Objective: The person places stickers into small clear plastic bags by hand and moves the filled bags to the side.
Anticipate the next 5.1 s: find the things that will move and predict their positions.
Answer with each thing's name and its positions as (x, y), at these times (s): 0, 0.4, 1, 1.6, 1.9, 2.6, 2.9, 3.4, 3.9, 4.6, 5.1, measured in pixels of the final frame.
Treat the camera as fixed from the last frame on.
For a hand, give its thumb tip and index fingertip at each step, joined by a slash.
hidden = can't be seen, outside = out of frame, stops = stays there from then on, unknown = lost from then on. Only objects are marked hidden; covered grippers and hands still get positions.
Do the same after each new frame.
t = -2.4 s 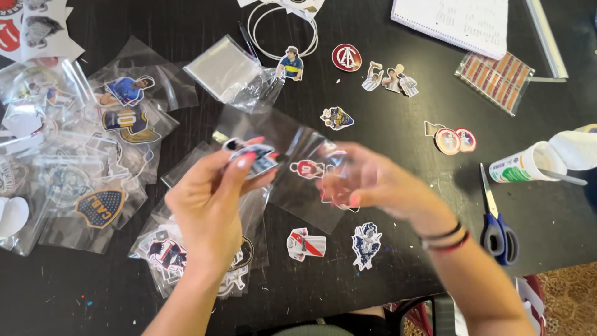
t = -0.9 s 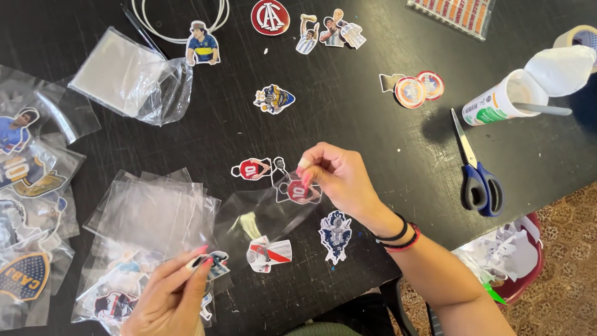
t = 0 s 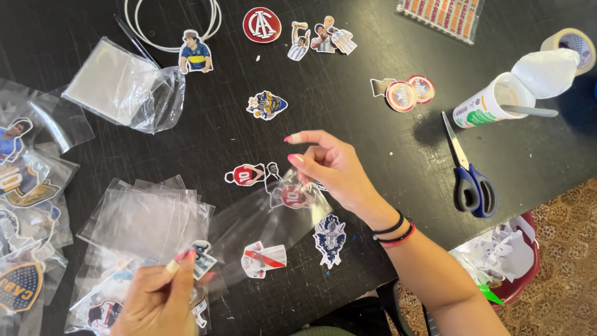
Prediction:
clear plastic bag: (257, 224) (249, 238) (240, 273) (234, 249) (233, 255) (244, 265) (249, 267) (258, 280) (257, 298) (258, 309) (269, 301)
stack of blue-and-white striped footballer stickers: (199, 259) (195, 299) (228, 261) (226, 232) (243, 229) (281, 268) (267, 270) (268, 239) (265, 242) (256, 252) (259, 245)
striped-shirt footballer sticker: (342, 39) (342, 39) (334, 54) (323, 72) (256, 221) hidden hidden hidden hidden hidden hidden
left hand: (191, 254)/(188, 271) (187, 299)/(180, 300) (225, 266)/(231, 257) (229, 236)/(229, 237) (243, 239)/(237, 237) (223, 274)/(197, 236) (229, 265)/(206, 240) (249, 264)/(229, 227) (251, 267)/(237, 231) (260, 275)/(245, 234) (259, 271)/(246, 232)
right hand: (294, 160)/(289, 146) (294, 172)/(293, 148) (294, 62)/(294, 41) (311, 74)/(313, 71) (254, 230)/(258, 226) (279, 274)/(276, 238) (272, 289)/(276, 256) (277, 236)/(286, 203) (271, 242)/(282, 214) (259, 252)/(256, 231) (265, 240)/(266, 225)

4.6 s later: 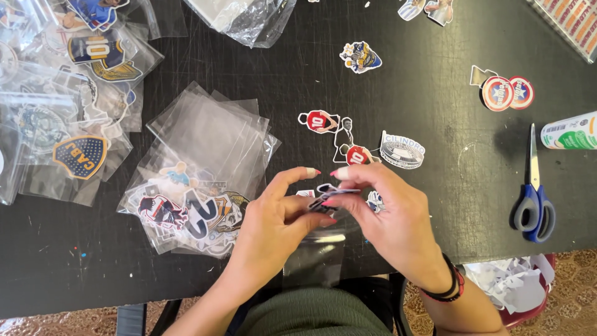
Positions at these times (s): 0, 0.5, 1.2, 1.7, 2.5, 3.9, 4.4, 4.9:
clear plastic bag: (314, 250) (326, 246) (321, 250) (336, 249) (324, 225) (323, 229) (318, 234) (311, 215)
stack of blue-and-white striped footballer stickers: (331, 196) (339, 190) (351, 195) (328, 204) (319, 211) (313, 229) (304, 231) (296, 234)
left hand: (325, 220)/(317, 177) (324, 216)/(318, 176) (323, 217)/(312, 173) (336, 230)/(324, 176) (307, 195)/(299, 162) (309, 224)/(303, 186) (318, 220)/(298, 191) (290, 220)/(275, 183)
right hand: (333, 198)/(340, 176) (345, 187)/(356, 172) (354, 196)/(363, 175) (330, 200)/(339, 184) (317, 254)/(314, 178) (340, 220)/(352, 148) (312, 265)/(301, 207) (331, 214)/(354, 130)

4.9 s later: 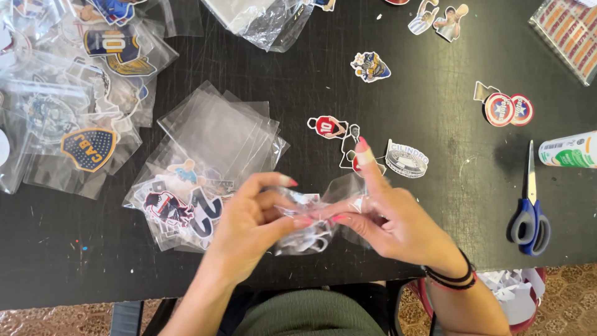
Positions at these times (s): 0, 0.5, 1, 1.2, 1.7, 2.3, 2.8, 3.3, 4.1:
clear plastic bag: (322, 217) (223, 175) stops
stack of blue-and-white striped footballer stickers: (304, 235) (204, 223) hidden hidden hidden (208, 210) stops
clear plastic bag: hidden hidden hidden hidden hidden outside (369, 104) (356, 229) (347, 246)
pack of clear plastic bags: (257, 17) (257, 17) (257, 17) outside outside outside (259, 18) stops
left hand: (299, 221)/(285, 184) (196, 223)/(123, 204) (250, 197)/(244, 167) (251, 197)/(242, 167) (249, 197)/(220, 155) (246, 9)/outside (370, 173)/(353, 84) (283, 223)/(270, 203) (281, 233)/(256, 216)
right hand: (341, 217)/(367, 135) (251, 132)/(216, 89) (298, 34)/(285, 26) (269, 28)/(254, 15) (263, 7)/outside outside (400, 99)/(389, 91) (428, 217)/(440, 193) (420, 227)/(438, 204)

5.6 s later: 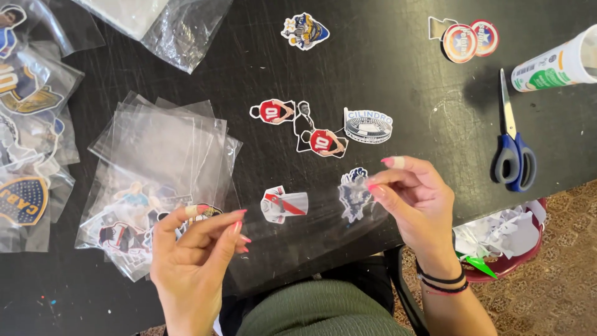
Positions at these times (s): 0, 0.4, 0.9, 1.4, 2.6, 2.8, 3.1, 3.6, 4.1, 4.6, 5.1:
clear plastic bag: (312, 233) (309, 233) (293, 267) (293, 271) (263, 264) (260, 263) (262, 268) (269, 240) (268, 239) (269, 254) (289, 236)
red number 10 player sticker: (324, 142) (324, 142) (324, 142) (324, 142) (280, 119) (273, 115) (270, 116) (260, 117) (290, 209) (309, 192) (306, 225)
red number 10 player sticker: (272, 112) (272, 112) (272, 112) (272, 112) (272, 112) (272, 112) (263, 114) (265, 115) (293, 207) (312, 191) (309, 223)
left hand: (232, 231)/(197, 216) (236, 236)/(195, 226) (288, 269)/(263, 235) (258, 267)/(241, 233) (247, 244)/(229, 228) (239, 248)/(227, 234) (236, 243)/(223, 227) (236, 219)/(231, 208) (251, 211)/(241, 200) (266, 205)/(235, 199) (261, 210)/(239, 204)
right hand: (374, 190)/(387, 166) (371, 196)/(387, 179) (307, 305)/(287, 232) (301, 259)/(305, 232) (276, 110)/(219, 96) (277, 120)/(201, 99) (277, 114)/(204, 104) (256, 113)/(211, 55) (293, 207)/(284, 136) (324, 188)/(325, 129) (309, 217)/(299, 149)

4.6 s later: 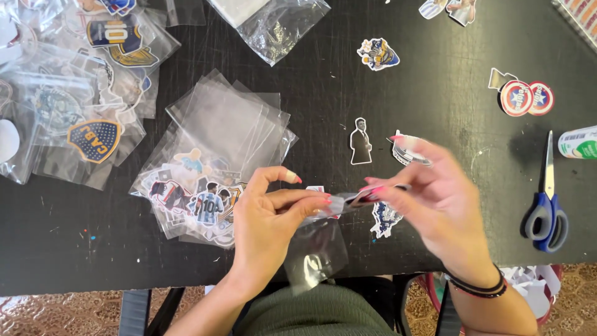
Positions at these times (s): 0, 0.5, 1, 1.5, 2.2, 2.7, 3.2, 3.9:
clear plastic bag: (315, 243) (341, 230) (325, 249) (330, 216) (330, 227) stops
red number 10 player sticker: (364, 196) (356, 225) (339, 234) (340, 222) (373, 207) (358, 192) (348, 203) (342, 219)
red number 10 player sticker: (364, 196) (356, 224) (338, 233) (339, 222) (375, 206) (361, 189) (351, 200) (345, 216)
left hand: (323, 197)/(295, 185) (321, 200)/(302, 190) (337, 224)/(317, 211) (320, 209)/(296, 190) (326, 200)/(307, 176) (335, 214)/(324, 182) (340, 222)/(328, 186) (313, 203)/(309, 182)
right hand: (382, 194)/(396, 143) (364, 217)/(368, 155) (343, 241)/(357, 194) (346, 232)/(358, 181) (397, 215)/(421, 171) (374, 197)/(411, 165) (345, 202)/(365, 180) (346, 229)/(364, 168)

